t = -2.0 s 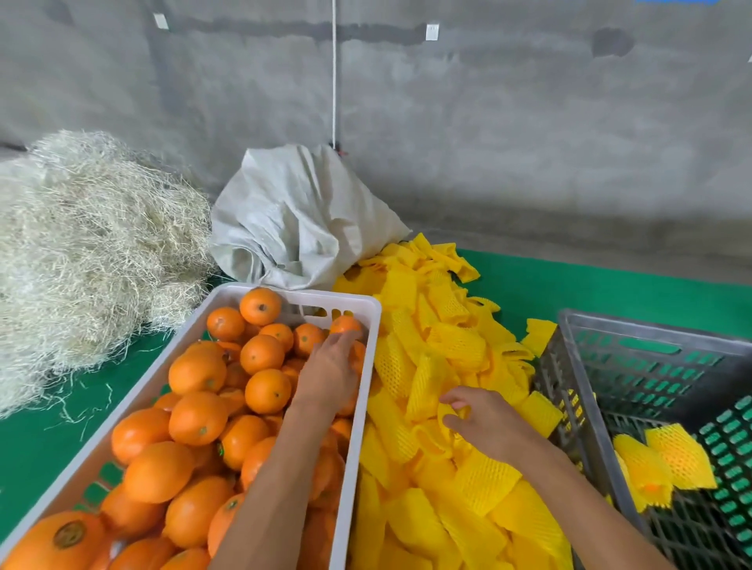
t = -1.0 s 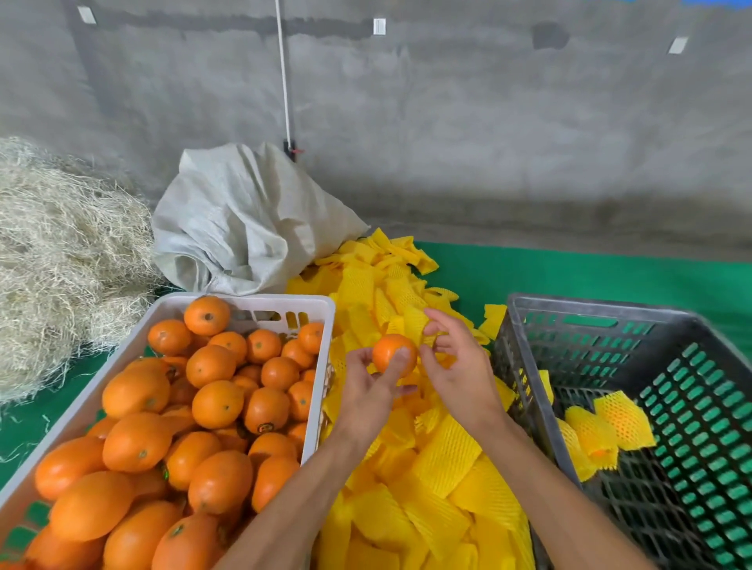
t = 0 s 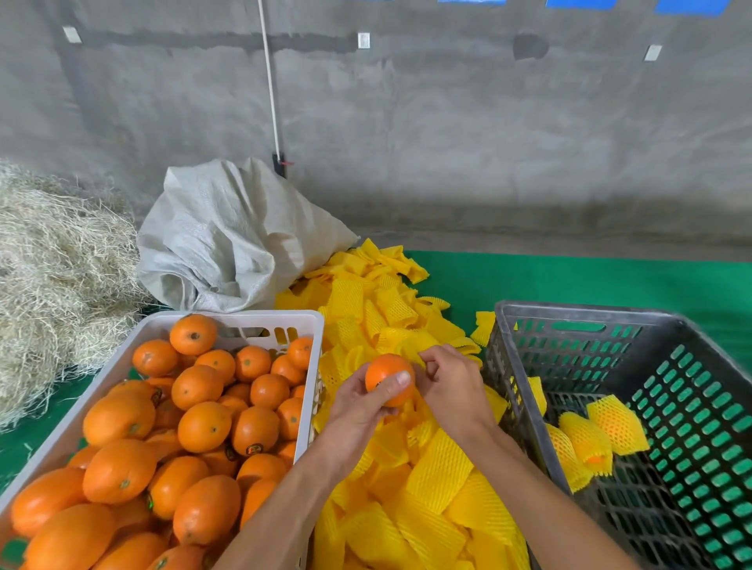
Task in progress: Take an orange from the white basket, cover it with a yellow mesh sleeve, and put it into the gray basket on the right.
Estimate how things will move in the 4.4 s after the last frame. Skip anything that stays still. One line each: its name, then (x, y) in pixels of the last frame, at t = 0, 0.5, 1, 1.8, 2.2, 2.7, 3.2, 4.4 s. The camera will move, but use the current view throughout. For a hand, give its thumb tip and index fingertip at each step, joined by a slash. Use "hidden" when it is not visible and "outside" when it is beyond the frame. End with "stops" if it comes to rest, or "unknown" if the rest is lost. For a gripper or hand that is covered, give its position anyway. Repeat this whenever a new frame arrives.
small orange: (389, 378) (381, 374) (367, 370) (375, 374) (376, 383) (367, 378) (380, 378) (372, 371)
yellow mesh sleeve: (415, 362) (409, 371) (390, 379) (402, 368) (386, 368) (370, 361) (380, 364) (369, 361)
left hand: (405, 376)/(402, 365) (394, 361)/(400, 367) (352, 351)/(382, 369) (398, 372)/(365, 335) (386, 368)/(379, 366) (395, 370)/(357, 351) (399, 372)/(375, 365) (381, 363)/(358, 345)
right hand: (412, 364)/(419, 368) (405, 369)/(404, 363) (381, 386)/(394, 387) (404, 358)/(411, 360) (398, 366)/(394, 372) (390, 366)/(388, 358) (407, 367)/(400, 354) (388, 376)/(392, 348)

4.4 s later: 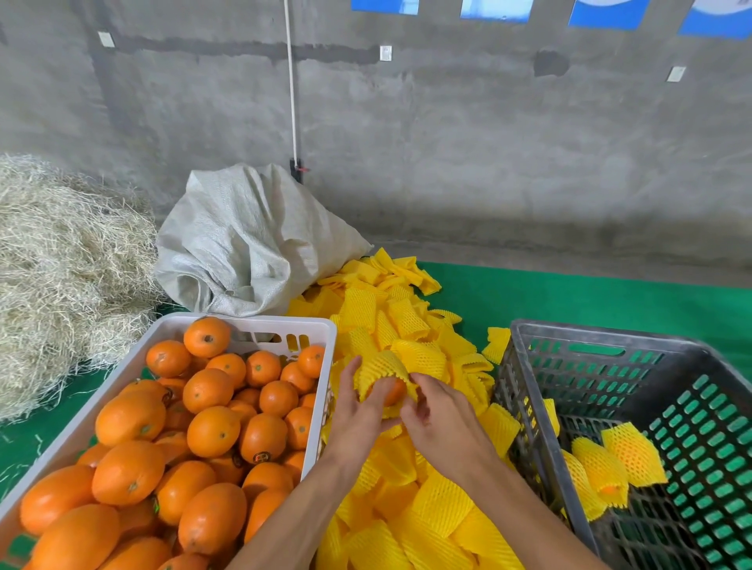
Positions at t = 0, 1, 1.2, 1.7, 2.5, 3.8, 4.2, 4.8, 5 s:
small orange: (387, 385) (484, 328) (567, 336) hidden hidden hidden hidden hidden hidden
yellow mesh sleeve: (382, 374) (483, 323) (568, 332) (539, 405) hidden hidden hidden hidden hidden
yellow mesh sleeve: hidden hidden hidden hidden (391, 398) (405, 379) (398, 389) (395, 397) (408, 385)
left hand: (394, 377)/(371, 357) (435, 420)/(409, 346) (437, 422)/(410, 351) (419, 412)/(389, 355) (392, 395)/(394, 367) (377, 382)/(387, 381) (381, 373)/(406, 379) (387, 386)/(391, 380) (390, 385)/(391, 376)
right hand: (401, 391)/(405, 362) (465, 348)/(505, 300) (551, 358)/(593, 321) (536, 422)/(546, 393) (385, 426)/(397, 382) (422, 374)/(408, 369) (419, 370)/(403, 368) (412, 385)/(403, 375) (425, 374)/(422, 362)

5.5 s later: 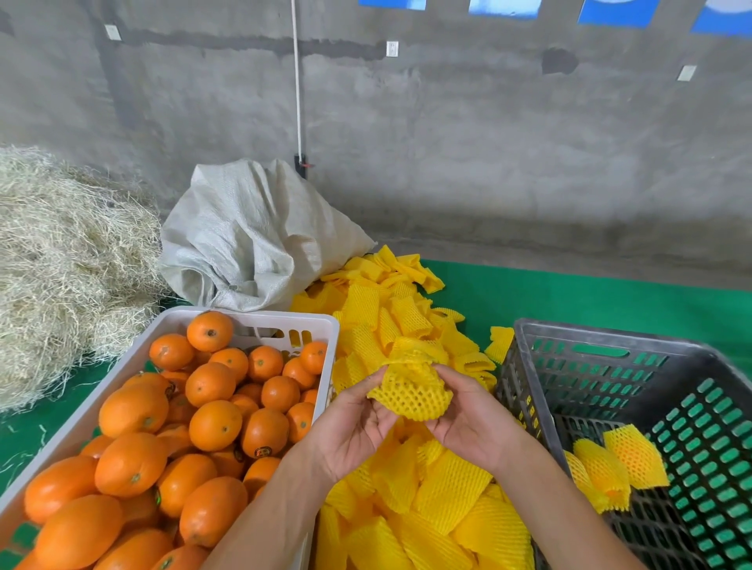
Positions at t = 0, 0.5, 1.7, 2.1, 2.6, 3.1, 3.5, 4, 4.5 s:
orange with a dark sticker: (264, 433) (264, 433) (344, 338) (358, 350) (371, 362) (401, 391) (400, 389) (394, 378) (398, 387)
yellow mesh sleeve: (411, 389) (427, 372) (403, 375) (406, 383) (409, 383) (413, 383) (397, 393) stops
left hand: (397, 373)/(414, 373) (382, 357)/(384, 348) (338, 329)/(329, 308) (354, 344)/(341, 323) (367, 357)/(358, 343) (423, 386)/(406, 379) (375, 371)/(405, 375) (366, 366)/(402, 368) (378, 358)/(404, 366)
right hand: (423, 365)/(406, 364) (453, 345)/(422, 345) (441, 343)/(411, 343) (437, 379)/(399, 363) (415, 384)/(408, 364) (404, 405)/(423, 382) (376, 412)/(392, 360) (418, 361)/(409, 352) (415, 369)/(407, 364)

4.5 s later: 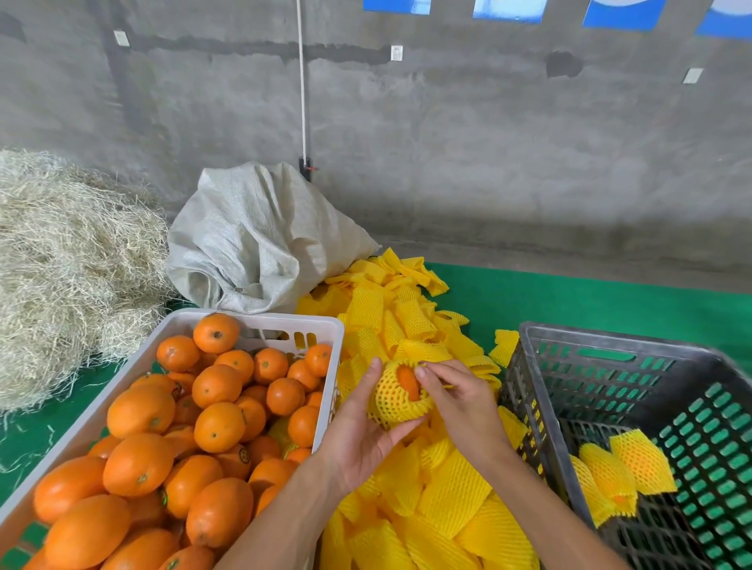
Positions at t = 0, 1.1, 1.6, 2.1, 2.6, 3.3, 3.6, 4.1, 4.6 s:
orange with a dark sticker: (403, 389) (425, 384) (580, 371) (582, 429) stops
yellow mesh sleeve: (399, 394) (423, 381) (580, 368) (587, 429) stops
small orange: (286, 396) (286, 396) (286, 396) (286, 396) (301, 378) (294, 373) (317, 327) (386, 385) (367, 375)
yellow mesh sleeve: hidden hidden hidden hidden (402, 483) (434, 454) (417, 396) (432, 385) (415, 410)
left hand: (383, 360)/(408, 369) (402, 375)/(412, 373) (564, 395)/(565, 362) (463, 373)/(466, 360) (301, 383)/(298, 358) (301, 385)/(286, 372) (335, 326)/(314, 308) (369, 359)/(407, 377) (342, 354)/(390, 365)
right hand: (420, 372)/(412, 367) (405, 407)/(431, 356) (572, 388)/(622, 378) (524, 347)/(547, 332) (428, 470)/(425, 438) (423, 411)/(417, 399) (443, 359)/(440, 350) (451, 371)/(450, 348) (418, 384)/(426, 398)

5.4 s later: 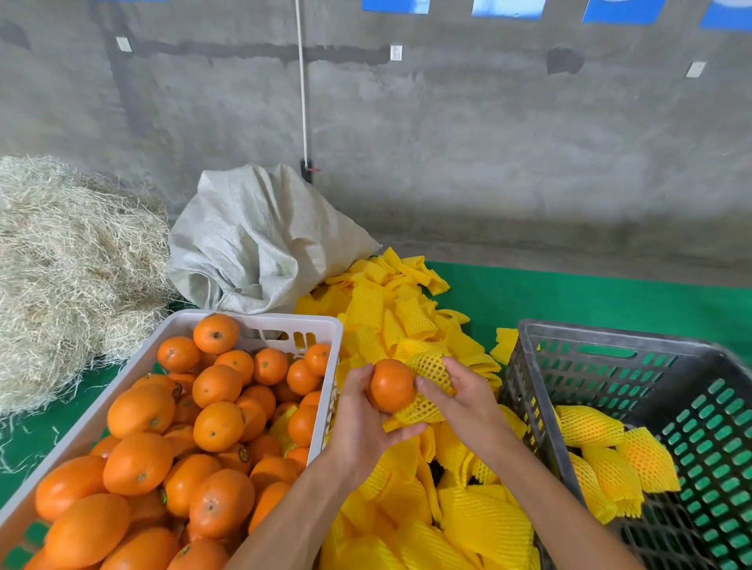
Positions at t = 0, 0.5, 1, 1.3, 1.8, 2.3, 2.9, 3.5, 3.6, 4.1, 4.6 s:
small orange: (391, 385) (404, 368) (411, 378) (404, 376) (429, 385) (413, 379) (388, 372) (371, 368) (381, 367) (404, 369) (420, 366)
yellow mesh sleeve: (425, 388) (445, 381) (444, 377) (429, 379) (418, 378) (411, 383) (387, 381) (375, 373) (382, 375) (399, 372) (419, 374)
left hand: (379, 365)/(400, 370) (390, 354)/(416, 370) (399, 363)/(413, 365) (388, 361)/(410, 363) (396, 371)/(415, 381) (388, 367)/(407, 362) (369, 376)/(386, 376) (377, 386)/(385, 372) (372, 373)/(389, 367) (374, 370)/(386, 363) (398, 371)/(414, 370)
right hand: (420, 372)/(432, 341) (452, 345)/(448, 345) (461, 350)/(436, 347) (431, 369)/(418, 353) (404, 394)/(420, 370) (390, 398)/(408, 365) (391, 400)/(403, 381) (385, 405)/(398, 396) (391, 395)/(411, 405) (434, 361)/(428, 362) (438, 364)/(424, 364)

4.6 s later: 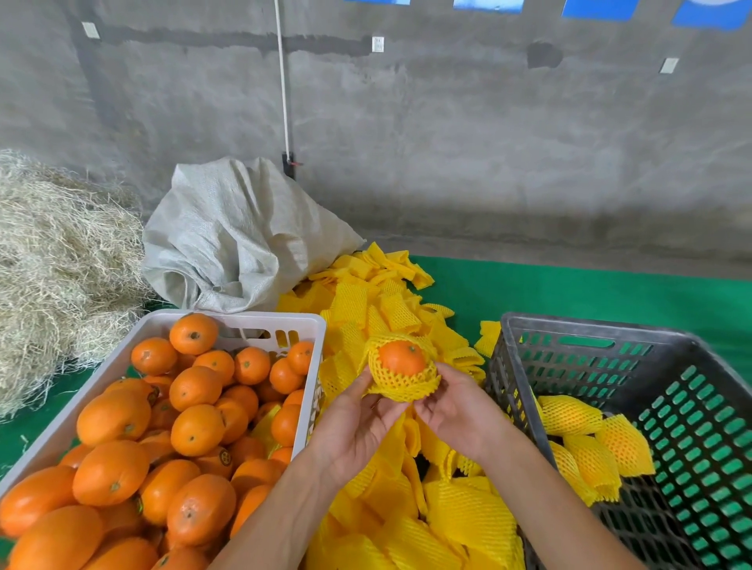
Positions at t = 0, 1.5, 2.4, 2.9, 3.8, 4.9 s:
small orange: (403, 362) (390, 422) (398, 387) (392, 386) (395, 379) (407, 381)
yellow mesh sleeve: (403, 370) (396, 408) (418, 379) (403, 385) (384, 375) (398, 376)
left hand: (381, 367)/(398, 366) (383, 367)/(413, 397) (408, 378)/(413, 370) (401, 368)/(408, 362) (395, 368)/(377, 355) (380, 368)/(367, 366)
right hand: (422, 359)/(408, 360) (423, 365)/(417, 393) (436, 349)/(412, 350) (424, 360)/(416, 363) (412, 354)/(404, 338) (384, 388)/(407, 347)

